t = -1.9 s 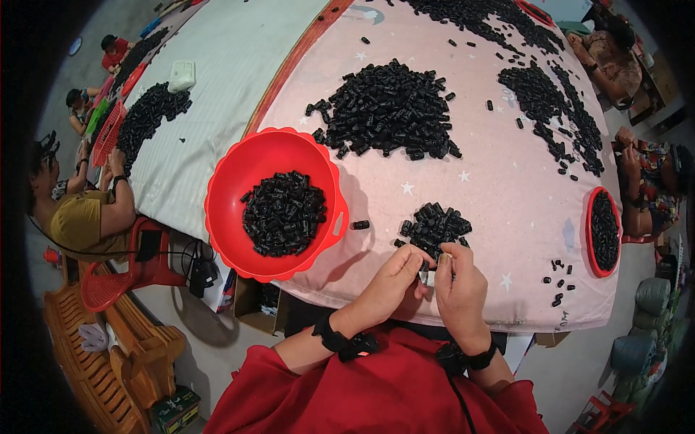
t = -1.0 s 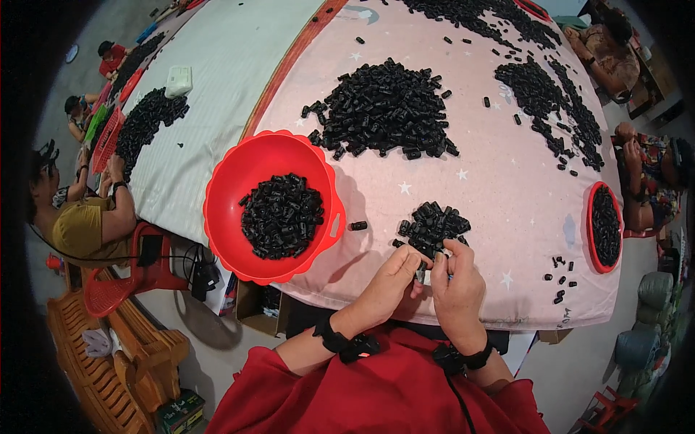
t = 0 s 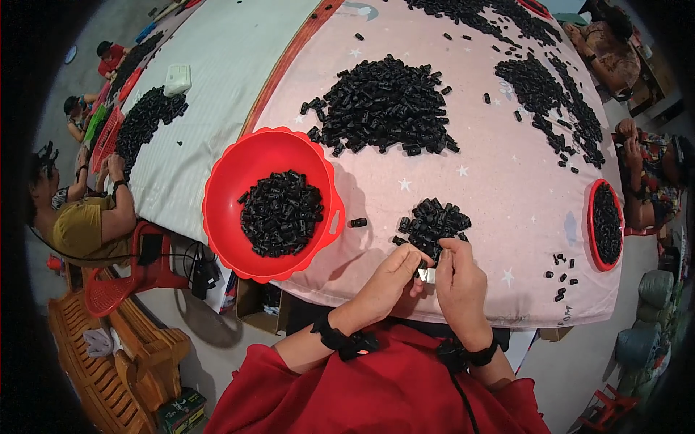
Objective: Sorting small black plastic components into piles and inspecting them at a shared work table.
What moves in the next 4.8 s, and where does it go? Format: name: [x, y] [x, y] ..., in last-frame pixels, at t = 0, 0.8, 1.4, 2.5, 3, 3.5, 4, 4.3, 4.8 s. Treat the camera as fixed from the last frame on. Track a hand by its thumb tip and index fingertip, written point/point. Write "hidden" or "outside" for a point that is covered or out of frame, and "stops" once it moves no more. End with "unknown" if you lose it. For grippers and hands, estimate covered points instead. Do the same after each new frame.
blue and white utility knife: [429, 276] [426, 276] [426, 275] [425, 274] [428, 277] [425, 277] [434, 270] [422, 289] [423, 291]
right hand: [444, 253]/[448, 242] [440, 255]/[445, 246] [440, 254]/[444, 246] [440, 251]/[444, 244] [440, 255]/[443, 247] [438, 255]/[441, 249] [448, 250]/[448, 245] [425, 263]/[429, 259] [423, 267]/[424, 266]

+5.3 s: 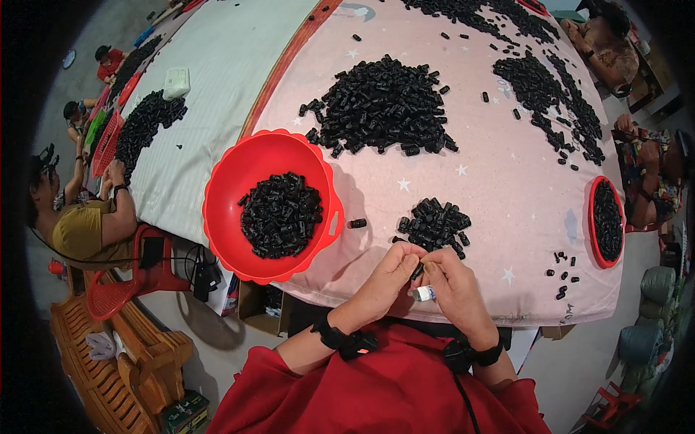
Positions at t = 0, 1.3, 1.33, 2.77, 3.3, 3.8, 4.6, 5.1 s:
blue and white utility knife: [426, 293] [474, 277] [474, 277] [467, 278] stops
small black plastic component: [417, 270] [404, 263] stops
left hand: [415, 256]/[424, 255] [406, 250]/[410, 256] [407, 251]/[411, 257] [403, 253]/[409, 258] [400, 250]/[407, 255] stops
right hand: [425, 268]/[425, 266] [479, 258]/[477, 266] stops

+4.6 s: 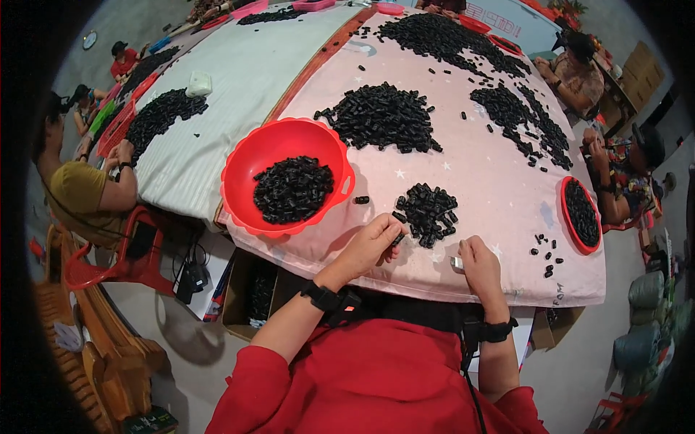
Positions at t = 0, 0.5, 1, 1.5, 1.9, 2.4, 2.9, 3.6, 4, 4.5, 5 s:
blue and white utility knife: [457, 263] [459, 262] [477, 258] hidden hidden hidden [470, 258] [462, 262] [459, 264] stops
small black plastic component: [397, 240] [398, 238] [408, 229] hidden hidden hidden hidden hidden [407, 238] [388, 217] [392, 226]
left hand: [398, 226]/[403, 233] [399, 224]/[404, 231] [407, 215]/[413, 224] [429, 224]/[424, 226] [437, 221]/[433, 216] [433, 222]/[431, 221] [422, 228]/[416, 232] [415, 227]/[409, 229] [404, 223]/[409, 226] [385, 201]/[396, 206] [399, 204]/[394, 204]
right hand: [463, 244]/[468, 250] [464, 244]/[468, 251] [475, 240]/[476, 252] [484, 231]/[486, 244] [483, 225]/[488, 239] [484, 228]/[487, 240] [470, 240]/[471, 254] [464, 244]/[466, 254] stops

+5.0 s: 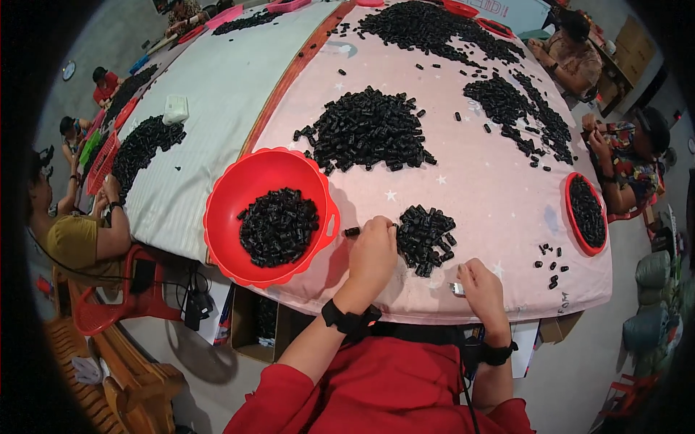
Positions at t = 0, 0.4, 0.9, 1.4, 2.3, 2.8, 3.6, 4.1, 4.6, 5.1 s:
blue and white utility knife: [458, 289] [458, 288] [458, 291] [458, 293] [447, 281] [455, 255] [460, 259] [466, 262] stops
small black plastic component: [386, 255] [390, 262] [394, 270] [395, 275] [382, 266] [366, 252] [377, 258] [376, 259] [381, 262] [384, 263]
left hand: [392, 228]/[387, 227] [391, 249]/[385, 248] [389, 262]/[385, 259] [395, 281]/[390, 265] [385, 276]/[383, 260] [367, 262]/[367, 248] [378, 268]/[378, 256] [378, 270]/[377, 256] [383, 273]/[382, 259] [385, 273]/[382, 260]
right hand: [462, 268]/[466, 274] [461, 268]/[465, 275] [460, 270]/[463, 277] [459, 272]/[462, 278] [455, 264]/[454, 276] [463, 252]/[462, 261] [469, 256]/[468, 266] [475, 259]/[473, 271] [474, 258]/[473, 270] [469, 254]/[473, 268]

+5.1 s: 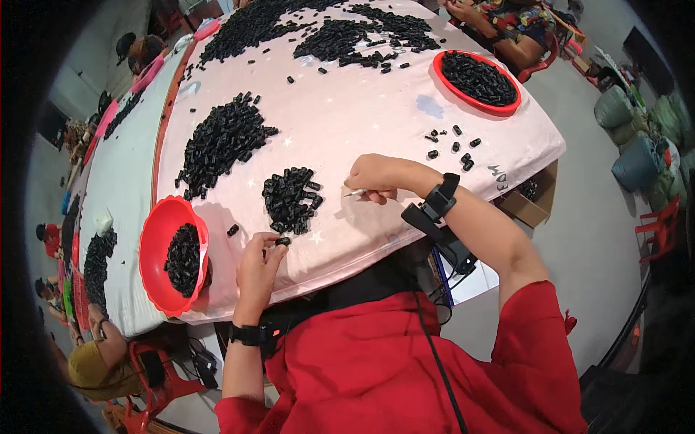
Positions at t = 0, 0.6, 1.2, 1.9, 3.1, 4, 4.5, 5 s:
blue and white utility knife: [356, 192] [363, 191] [359, 194] [414, 99] [441, 172] [418, 172] stops
black cable: hidden hidden hidden [494, 280] [468, 301] [467, 298] [495, 268] [446, 283]
left hand: [282, 249]/[275, 239] [286, 248]/[277, 240] [285, 250]/[274, 243] [455, 300]/[459, 274] [428, 280]/[418, 274] [454, 263]/[452, 256] [423, 284]/[426, 273] [444, 285]/[441, 280]
right hand: [353, 187]/[367, 198] [354, 184]/[369, 197] [357, 184]/[369, 198] [399, 82]/[404, 109] [445, 176]/[441, 175] [420, 273]/[414, 269] [451, 252]/[451, 269] [495, 242]/[474, 222]

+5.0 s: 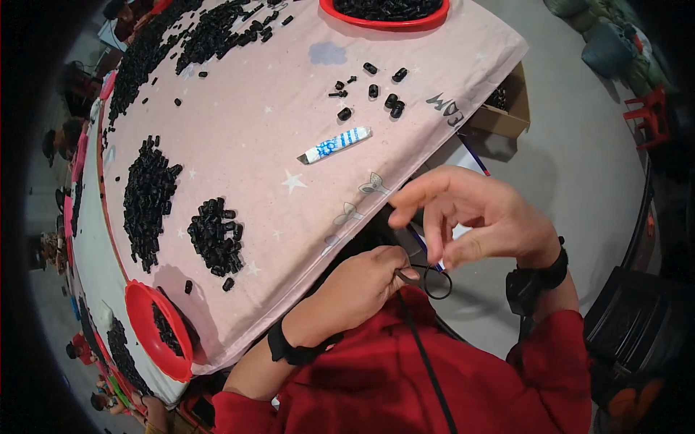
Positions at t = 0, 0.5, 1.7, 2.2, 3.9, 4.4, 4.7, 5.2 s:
black cable: [408, 279] [439, 314] [400, 235] [286, 252] [462, 301] [462, 302] [446, 317] [459, 307]
left hand: [408, 278]/[405, 271] [428, 264]/[411, 263] [392, 272]/[388, 264] [365, 265]/[360, 283] [424, 298]/[417, 295] [457, 307]/[452, 301] [466, 303]/[456, 296] [467, 305]/[458, 303]
right hand: [441, 250]/[405, 219] [393, 268]/[383, 257] [396, 236]/[395, 249] [434, 301]/[435, 294] [459, 303]/[462, 316] [475, 295]/[458, 294] [460, 266]/[456, 259] [427, 293]/[434, 278]

